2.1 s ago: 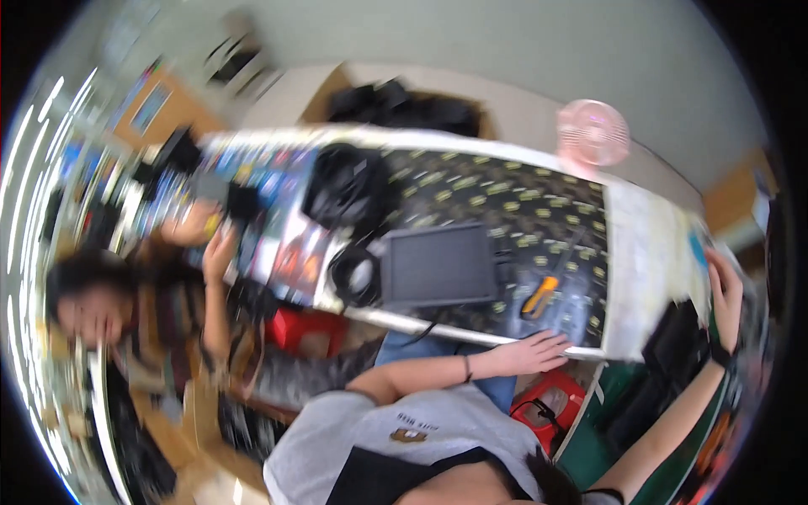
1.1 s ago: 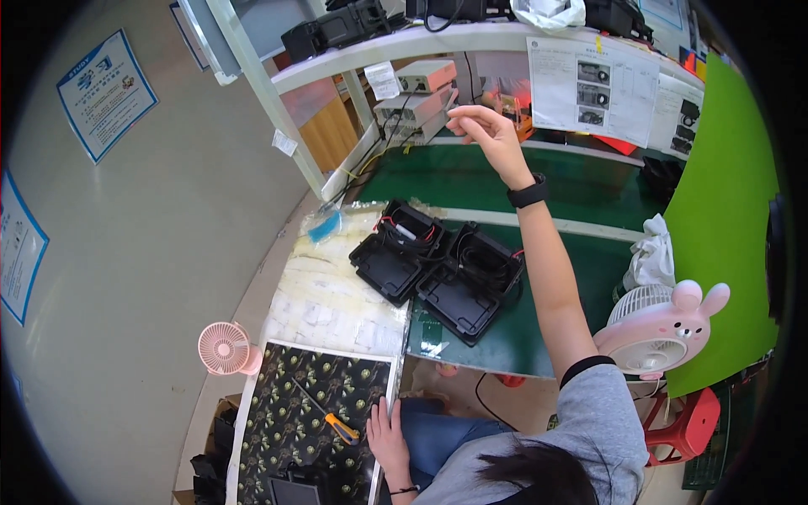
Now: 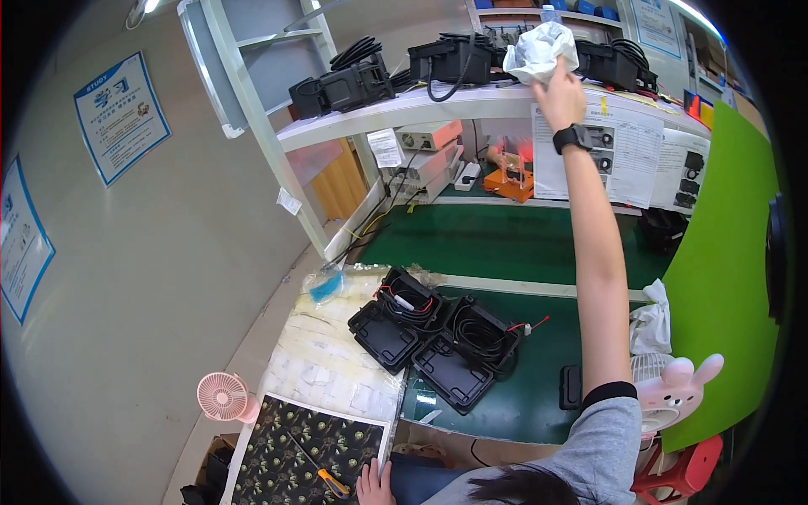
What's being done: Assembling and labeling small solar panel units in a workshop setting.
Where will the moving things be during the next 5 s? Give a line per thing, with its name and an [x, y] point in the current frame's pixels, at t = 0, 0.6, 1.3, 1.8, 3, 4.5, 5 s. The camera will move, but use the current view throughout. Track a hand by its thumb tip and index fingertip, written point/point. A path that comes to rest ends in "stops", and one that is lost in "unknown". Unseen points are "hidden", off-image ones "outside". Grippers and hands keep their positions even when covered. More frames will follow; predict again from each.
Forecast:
crumpled white bag: [540, 53] [564, 54] [571, 61] stops
left hand: [384, 489]/[386, 462] [392, 485]/[386, 462] [389, 483]/[387, 463] [389, 484]/[389, 462] [392, 482]/[390, 462] [397, 483]/[397, 462] [397, 469]/[393, 451]
right hand: [537, 76]/[562, 53] [591, 72]/[605, 69] [531, 80]/[534, 80] [496, 80]/[505, 70] [483, 80]/[486, 78] [394, 134]/[389, 136] unknown

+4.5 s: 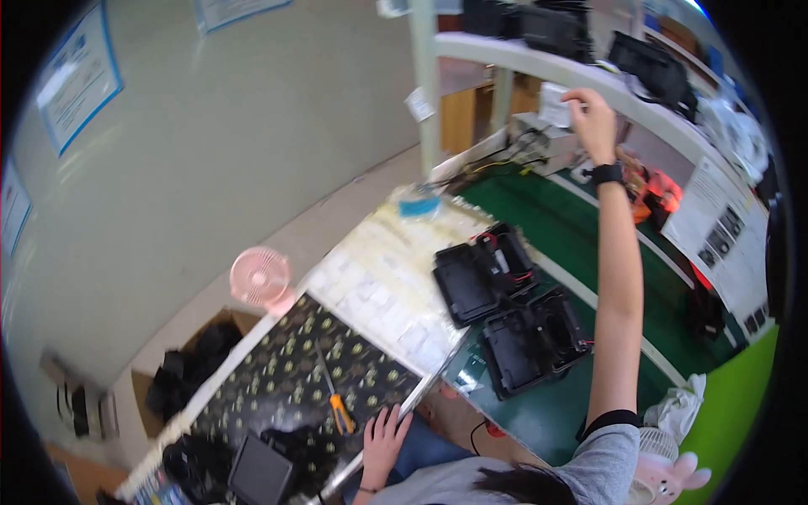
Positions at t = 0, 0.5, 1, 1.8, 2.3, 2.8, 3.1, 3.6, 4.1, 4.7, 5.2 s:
left hand: [396, 434]/[408, 414] [404, 420]/[412, 402] [409, 437]/[406, 426] [383, 445]/[378, 460] [368, 446]/[364, 465] [345, 433]/[339, 454] [345, 431]/[335, 451] [344, 431]/[334, 451] [345, 433]/[335, 452] [351, 436]/[344, 454] [368, 445]/[365, 457]

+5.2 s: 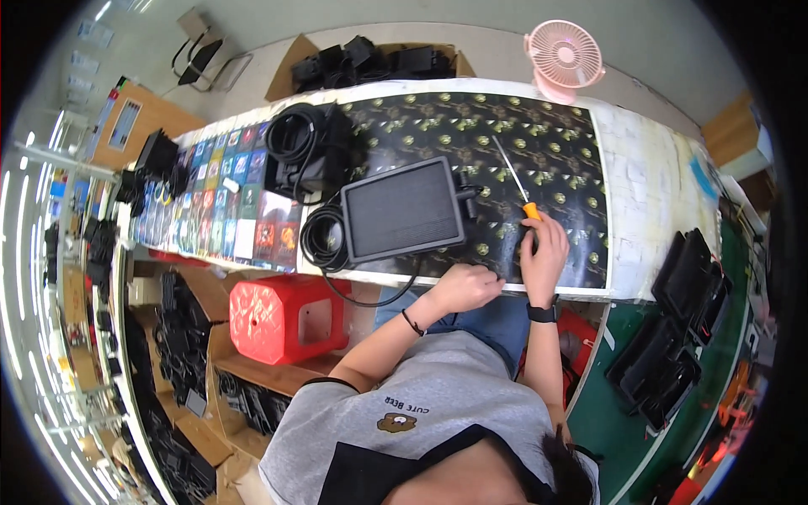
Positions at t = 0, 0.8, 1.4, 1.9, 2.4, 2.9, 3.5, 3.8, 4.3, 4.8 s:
orange-handled screwdriver: [529, 206] [552, 213] [575, 218] [570, 216] [565, 218] [545, 213] [581, 225] [601, 229] [663, 250] [745, 264]
black solar panel unit: [403, 210] [403, 209] [477, 208] [435, 159] [429, 162] [435, 161] [418, 154] [384, 143] [372, 136] [370, 135]
black solar panel unit: [692, 282] [692, 282] [692, 282] [692, 282] [692, 282] [692, 282] [692, 282] [692, 282] [696, 290] [707, 255]
coiled black cable: [710, 310] [710, 310] [710, 310] [710, 310] [710, 310] [710, 310] [710, 310] [710, 310] [706, 309] [674, 272]
left hand: [500, 282]/[486, 288] [368, 215]/[332, 185] [481, 255]/[486, 221] [407, 142]/[400, 124] [396, 142]/[389, 129] [431, 173]/[419, 125] [425, 171]/[433, 139] [388, 139]/[383, 110] [380, 134]/[375, 107] [382, 131]/[376, 107]
right hand: [531, 233]/[531, 223] [558, 233]/[566, 220] [579, 242]/[586, 230] [576, 240]/[574, 230] [572, 242]/[569, 233] [558, 235]/[553, 228] [556, 234]/[575, 231] [584, 240]/[585, 232] [658, 265]/[668, 266] [718, 243]/[726, 254]

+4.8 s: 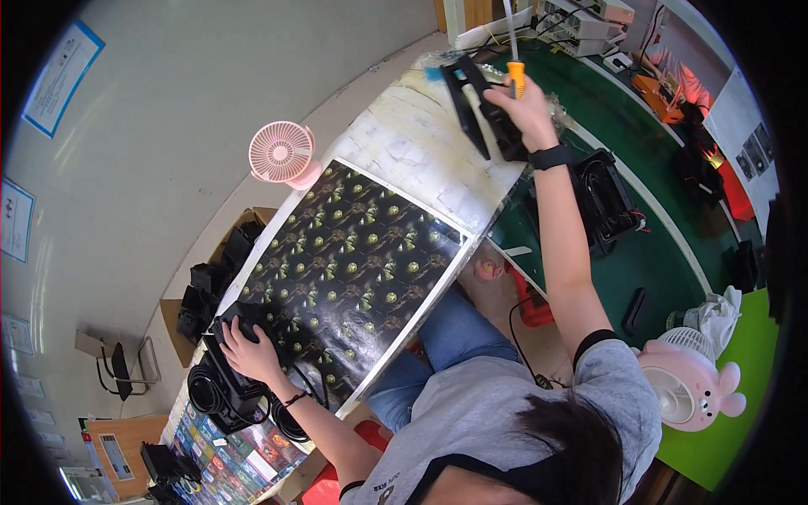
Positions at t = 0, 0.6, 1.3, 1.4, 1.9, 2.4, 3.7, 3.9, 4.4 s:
orange-handled screwdriver: [515, 66] [378, 219] [434, 209] [436, 211] [443, 222] stops
black solar panel unit: [492, 110] [340, 260] [345, 263] [347, 264] [376, 264] [382, 265] stops
coiled black cable: [486, 159] [355, 237] [376, 280] [378, 282] [390, 279] [286, 316] stops
left hand: [252, 329]/[233, 320] [355, 312]/[323, 318] [297, 278]/[260, 260] [299, 275]/[262, 253] [393, 284]/[375, 261] [274, 346]/[259, 344] [407, 321]/[389, 310] [437, 312]/[426, 287] [435, 305]/[419, 286]
right hand: [484, 94]/[500, 86] [378, 263]/[357, 231] [419, 232]/[425, 230] [421, 235]/[429, 231] [431, 252]/[434, 239] [434, 256]/[433, 240] [436, 252]/[434, 236] [437, 252]/[433, 235] [444, 250]/[440, 233]

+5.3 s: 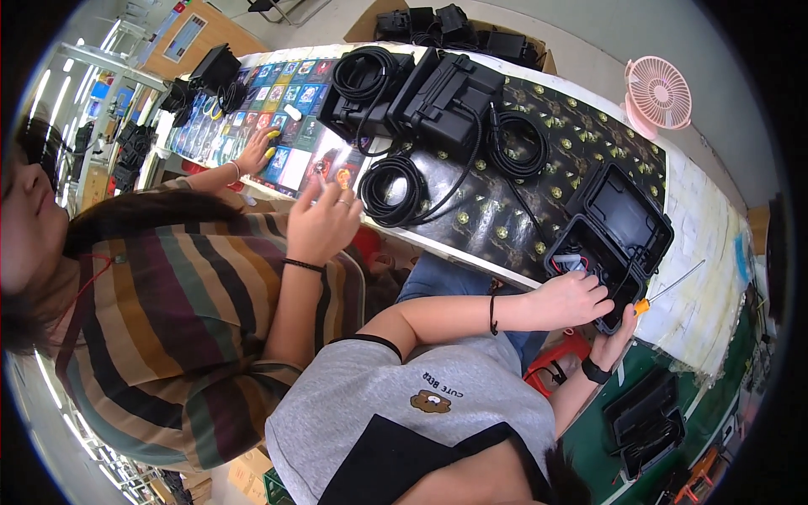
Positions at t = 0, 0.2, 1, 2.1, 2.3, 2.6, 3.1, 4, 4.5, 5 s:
orange-handled screwdriver: [645, 303] [645, 305] [643, 308] [640, 317] [640, 316] [651, 323] [694, 263] [687, 318] [675, 312] [671, 322]
black solar panel unit: [609, 246] [608, 246] [607, 245] [602, 253] [599, 252] [602, 249] [608, 251] [619, 241] [622, 235] [623, 233]
left hand: [590, 310]/[603, 303] [589, 307]/[613, 300] [579, 317]/[607, 312] [538, 288]/[560, 271] [563, 320]/[596, 310] [574, 316]/[600, 313] [576, 339]/[594, 318] [569, 252]/[558, 208] [574, 239]/[583, 200] [578, 234]/[585, 194]
right hand: [630, 306]/[630, 294] [629, 307]/[629, 297] [622, 306]/[631, 297] [611, 316]/[618, 319] [612, 316]/[620, 318] [629, 306]/[635, 321] [670, 243]/[672, 261] [665, 289]/[666, 310] [652, 282]/[653, 302] [655, 285]/[653, 305]

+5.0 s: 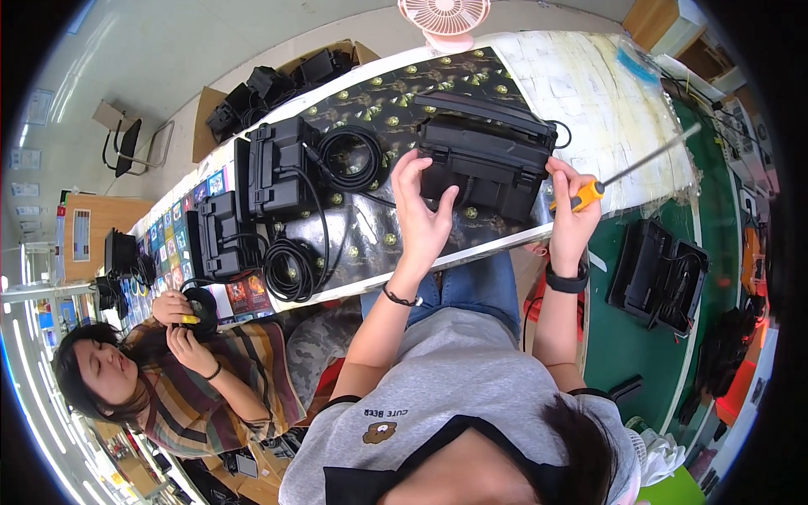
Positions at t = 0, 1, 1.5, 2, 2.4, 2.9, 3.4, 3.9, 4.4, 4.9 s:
orange-handled screwdriver: [597, 188] [608, 156] [531, 92] [535, 101] [505, 74] [474, 61] [472, 64] [463, 67] [464, 63] [534, 81]
black solar panel unit: [486, 155] [484, 150] [474, 147] [485, 152] [477, 144] [472, 136] [473, 137] [474, 142] [468, 142] [469, 127]
left hand: [452, 189]/[424, 156] [456, 183]/[429, 148] [460, 184]/[430, 146] [509, 117]/[494, 94] [479, 106]/[467, 97] [459, 94]/[446, 87] [457, 95]/[447, 85] [455, 97]/[444, 86] [475, 150]/[459, 79] [473, 135]/[451, 70]
right hand: [554, 172]/[566, 189] [571, 149]/[578, 159] [524, 101]/[540, 94] [524, 106]/[540, 99] [500, 83]/[514, 77] [475, 75]/[487, 63] [472, 77]/[486, 66] [469, 78]/[479, 65] [466, 75]/[478, 60] [518, 90]/[533, 82]

